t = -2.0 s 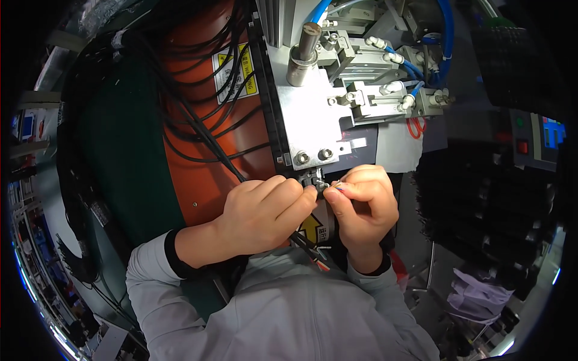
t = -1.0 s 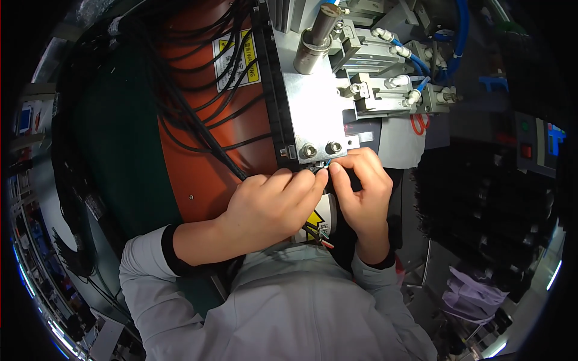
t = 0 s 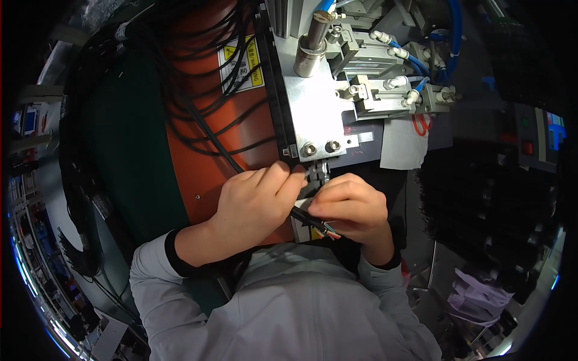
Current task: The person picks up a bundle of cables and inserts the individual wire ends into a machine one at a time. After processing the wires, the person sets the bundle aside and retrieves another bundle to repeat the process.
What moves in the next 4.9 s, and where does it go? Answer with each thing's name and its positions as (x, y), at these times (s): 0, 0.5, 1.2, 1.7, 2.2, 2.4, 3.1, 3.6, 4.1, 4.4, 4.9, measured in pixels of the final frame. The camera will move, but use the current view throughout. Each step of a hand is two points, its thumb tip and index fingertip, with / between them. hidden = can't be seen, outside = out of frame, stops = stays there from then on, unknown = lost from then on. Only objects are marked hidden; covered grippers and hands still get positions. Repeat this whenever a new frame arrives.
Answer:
black cable bundle: (187, 103) (203, 97) (200, 97) (189, 101) (194, 101) (193, 101) (197, 95) (193, 95) (190, 101) (197, 97) (198, 100)
left hand: (288, 191)/(297, 176) (318, 206)/(319, 189) (307, 194)/(329, 184) (303, 186)/(323, 171) (299, 184)/(309, 170) (285, 192)/(295, 176) (310, 198)/(315, 188) (299, 193)/(314, 182) (302, 193)/(317, 175) (303, 191)/(315, 172) (302, 186)/(317, 169)
right hand: (317, 205)/(325, 196) (332, 200)/(347, 186) (343, 189)/(348, 189) (334, 167)/(338, 167) (329, 162)/(333, 164) (334, 170)/(338, 167) (325, 194)/(338, 184) (335, 185)/(342, 185) (335, 168)/(338, 169) (334, 167)/(338, 167) (329, 168)/(333, 169)

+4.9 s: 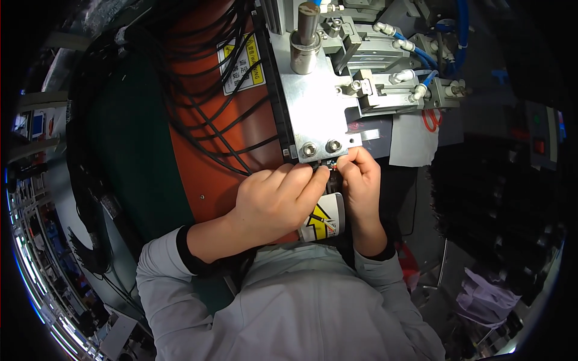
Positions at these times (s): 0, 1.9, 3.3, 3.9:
black cable bundle: (191, 103) (186, 101) (204, 83) (204, 83)
black cable bundle: hidden hidden (544, 213) (537, 199)
left hand: (306, 184)/(320, 167) (304, 194)/(328, 180) (254, 182)/(258, 158) (323, 213)/(344, 190)
right hand: (334, 165)/(338, 166) (341, 175)/(348, 176) (507, 176)/(509, 175) (512, 198)/(505, 189)

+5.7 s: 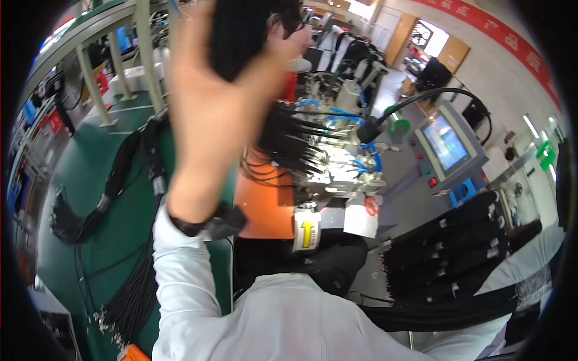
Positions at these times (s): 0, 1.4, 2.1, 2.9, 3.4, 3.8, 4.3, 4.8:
black cable bundle: (242, 41) (212, 106) (222, 131) (220, 111) (231, 134) (232, 141) (245, 144) (270, 148)
left hand: (266, 58)/(236, 23) (171, 66)/(142, 67) (223, 134)/(232, 142) (197, 89)/(191, 96) (236, 175)/(249, 187) (232, 183)/(233, 191) (220, 186)/(211, 169) (290, 226)/(305, 216)

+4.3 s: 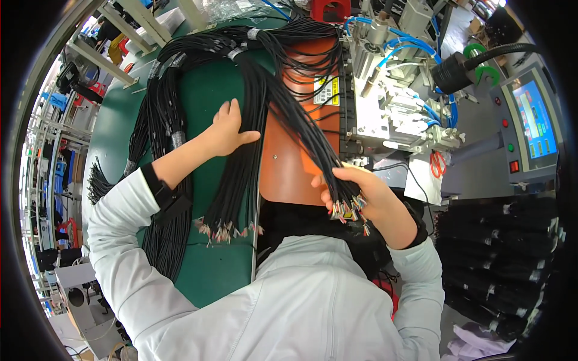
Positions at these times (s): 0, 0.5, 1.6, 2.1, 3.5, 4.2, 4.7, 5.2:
black cable bundle: (259, 86) (281, 97) (297, 98) (294, 103) (284, 109) (293, 98) (293, 103) (292, 107)
left hand: (254, 129)/(244, 107) (337, 193)/(359, 183) (359, 176)/(361, 164) (354, 177)/(358, 169) (347, 168)/(354, 159) (362, 174)/(365, 163) (358, 176)/(358, 165) (356, 182)/(362, 165)
right hand: (337, 168)/(321, 171) (394, 197)/(363, 206) (372, 170)/(379, 162) (368, 168)/(376, 168) (368, 169)/(371, 171) (365, 175)/(371, 170) (367, 166)/(375, 163) (374, 170)/(381, 170)

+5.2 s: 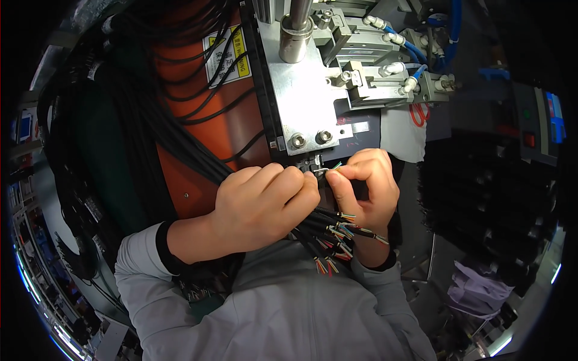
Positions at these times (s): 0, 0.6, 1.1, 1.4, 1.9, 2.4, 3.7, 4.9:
left hand: (306, 203)/(309, 176) (298, 187)/(313, 169) (299, 182)/(303, 169) (290, 183)/(294, 170) (314, 199)/(324, 182) (309, 194)/(310, 180) (298, 191)/(315, 170) (295, 190)/(308, 171)
right hand: (331, 173)/(343, 174) (328, 159)/(333, 161) (324, 159)/(330, 161) (321, 155)/(326, 157) (328, 205)/(334, 190) (325, 181)/(349, 168) (331, 160)/(337, 162) (336, 199)/(333, 186)

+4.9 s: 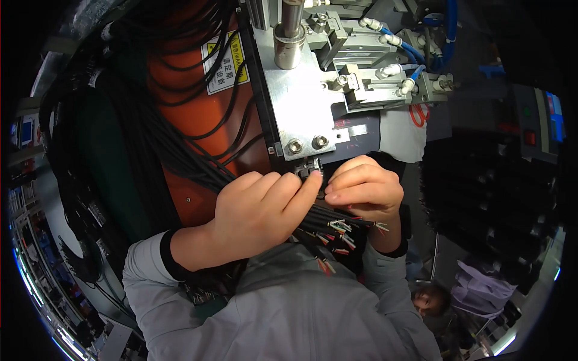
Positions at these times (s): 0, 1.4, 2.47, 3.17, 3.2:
left hand: (295, 193)/(308, 174) (299, 194)/(317, 175) (289, 189)/(298, 170) (308, 200)/(312, 179) (308, 200)/(312, 180)
right hand: (335, 201)/(333, 189) (330, 166)/(338, 166) (325, 159)/(329, 154) (332, 187)/(342, 167) (328, 186)/(339, 168)

